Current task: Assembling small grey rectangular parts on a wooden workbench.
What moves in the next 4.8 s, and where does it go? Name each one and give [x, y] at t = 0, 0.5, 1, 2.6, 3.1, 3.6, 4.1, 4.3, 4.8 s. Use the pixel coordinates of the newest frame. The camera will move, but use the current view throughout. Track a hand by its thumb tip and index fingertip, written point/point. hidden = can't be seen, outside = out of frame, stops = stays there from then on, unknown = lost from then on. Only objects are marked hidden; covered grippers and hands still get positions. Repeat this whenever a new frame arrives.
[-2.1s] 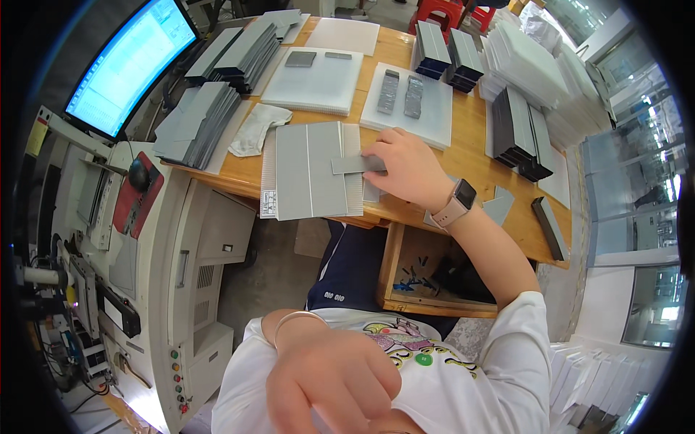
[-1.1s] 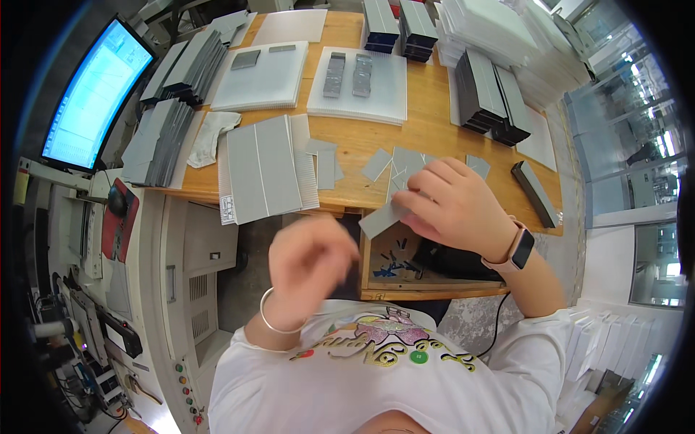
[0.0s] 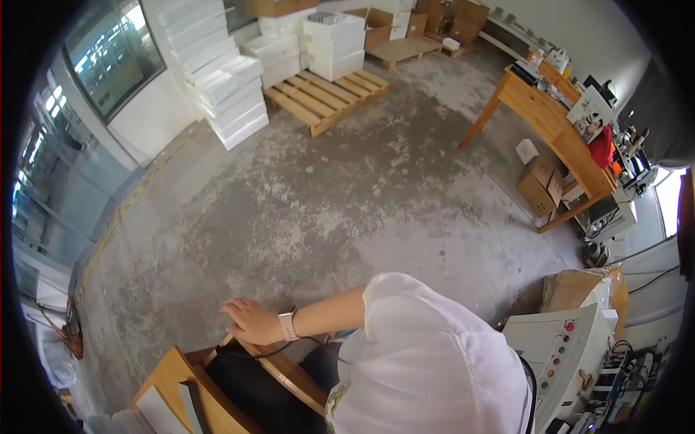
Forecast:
left hand: [217, 424]/[216, 418] outside outside outside outside outside outside outside outside
right hand: [234, 323]/[226, 310] [240, 339]/[235, 329] [235, 328]/[229, 321] outside outside outside outside outside outside

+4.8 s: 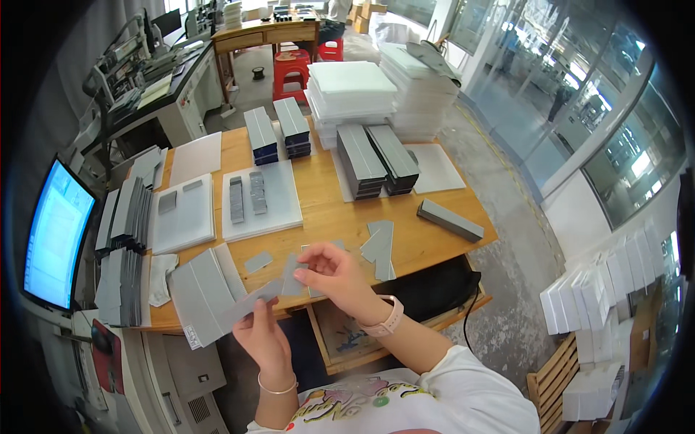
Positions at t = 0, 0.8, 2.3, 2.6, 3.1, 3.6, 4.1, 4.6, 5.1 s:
long grey strip: [250, 303] [319, 282] [326, 286] [302, 294] [244, 306] [281, 314] [306, 294] [345, 241] [334, 224]
short grey rectangular piece: [293, 276] [345, 270] hidden hidden hidden hidden hidden hidden hidden
left hand: [257, 302]/[252, 294] [339, 281]/[332, 268] [336, 291]/[328, 284] [318, 293]/[311, 284] [268, 308]/[264, 298] [300, 323]/[299, 313] [326, 303]/[326, 293] [360, 248]/[361, 245] [349, 229]/[347, 226]
right hand: [299, 275]/[300, 262] [360, 263]/[367, 252] [348, 299]/[349, 276] [329, 302]/[327, 279] [384, 267]/[385, 245] [339, 300]/[335, 274] [386, 257]/[408, 254] [383, 266]/[401, 260] [379, 249]/[389, 250]

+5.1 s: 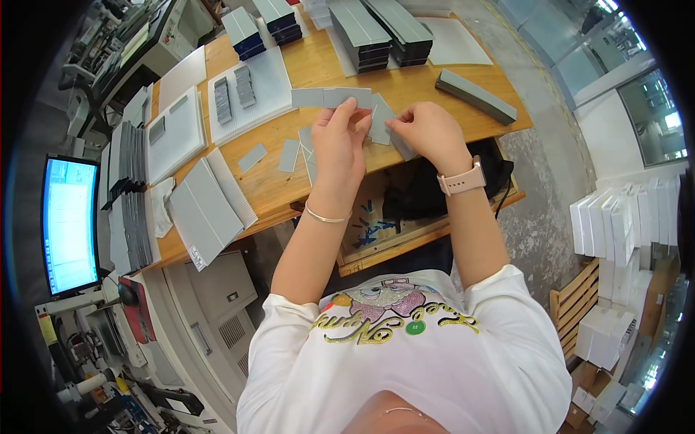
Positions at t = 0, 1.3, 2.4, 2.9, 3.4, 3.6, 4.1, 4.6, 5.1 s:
long grey strip: [331, 98] [341, 95] [344, 134] [354, 133] [368, 139] [361, 138] [368, 117] [440, 98] [445, 97]
grey piece with angled end: [381, 123] [391, 120] [388, 131] [380, 118] [374, 122] [362, 126] [371, 127] hidden hidden
left hand: [350, 101]/[348, 99] [360, 100]/[360, 96] [358, 160]/[357, 151] [360, 163]/[359, 152] [372, 170]/[375, 160] [369, 166]/[371, 158] [373, 147]/[373, 133] [430, 110]/[432, 96] [430, 110]/[434, 97]
right hand: [392, 125]/[405, 126] [393, 135]/[405, 119] [403, 123]/[392, 121] [396, 119]/[394, 109] [388, 116]/[384, 95] [382, 133]/[372, 111] [390, 133]/[389, 111] [443, 114]/[446, 109] [437, 115]/[440, 109]

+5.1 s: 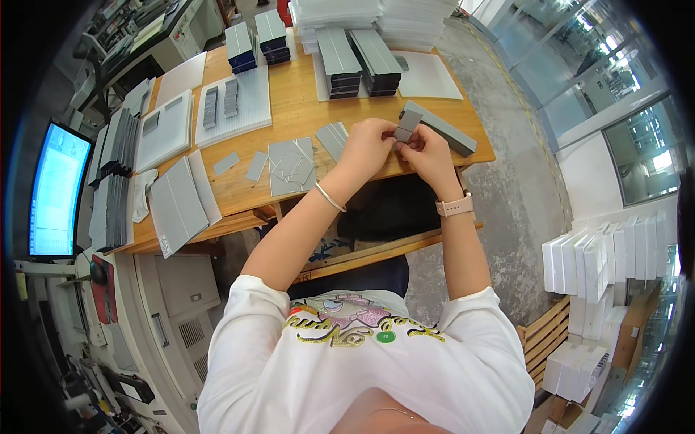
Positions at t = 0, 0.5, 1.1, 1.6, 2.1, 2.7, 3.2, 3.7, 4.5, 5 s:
long grey strip: [407, 127] [385, 121] [248, 166] [229, 228] [242, 217] [249, 206] [254, 202] stops
left hand: [391, 138]/[397, 126] [377, 134]/[379, 128] [277, 168]/[271, 156] [260, 226]/[247, 218] [272, 222]/[261, 208] [275, 203]/[270, 192] [273, 203]/[268, 188] [276, 204]/[273, 188] stops
right hand: [398, 144]/[402, 138] [392, 141]/[396, 136] [300, 171]/[302, 159] [282, 227]/[281, 216] [291, 220]/[293, 204] [292, 204]/[293, 194] stops

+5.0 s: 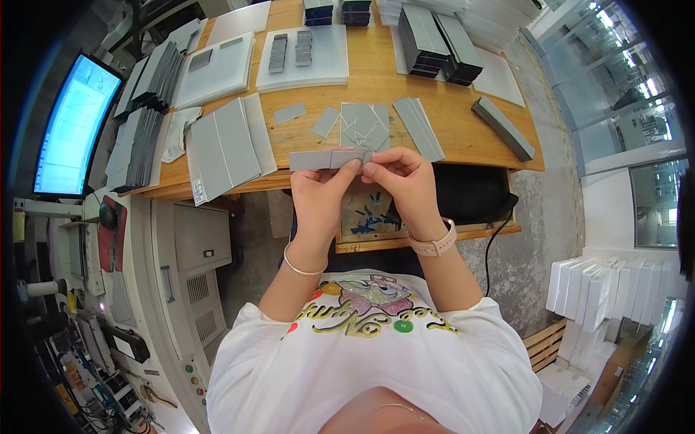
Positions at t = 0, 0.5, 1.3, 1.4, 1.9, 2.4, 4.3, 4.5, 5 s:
long grey strip: [327, 159] [327, 154] [335, 157] [334, 157] [330, 160] [335, 158] [337, 160] [338, 161] [345, 157]

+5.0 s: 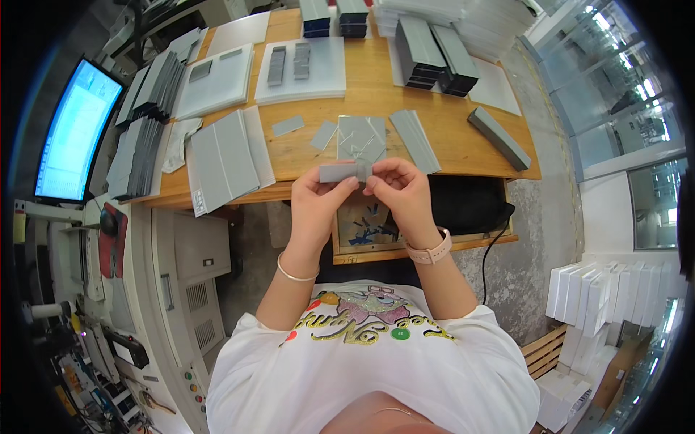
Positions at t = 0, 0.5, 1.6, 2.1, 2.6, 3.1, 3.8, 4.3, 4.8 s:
long grey strip: [341, 171] [335, 177] [339, 173] [357, 168] [327, 178] [227, 174] [223, 165] [259, 166] [344, 184]
small stack of grey chips: [365, 169] [360, 176] [359, 171] [385, 169] [395, 175] [313, 90] [304, 80] stops
left hand: [355, 181]/[351, 168] [347, 181]/[344, 169] [347, 180]/[347, 170] [362, 175]/[365, 171] [331, 178]/[340, 170] [229, 175]/[236, 166] [225, 166]/[233, 157] [265, 169]/[266, 153] [340, 192]/[337, 170]
right hand: [369, 181]/[371, 171] [366, 183]/[365, 173] [363, 179]/[365, 170] [385, 174]/[381, 160] [399, 178]/[392, 168] [324, 94]/[322, 85] [313, 85]/[312, 77] [308, 123]/[305, 111] [367, 204]/[371, 195]

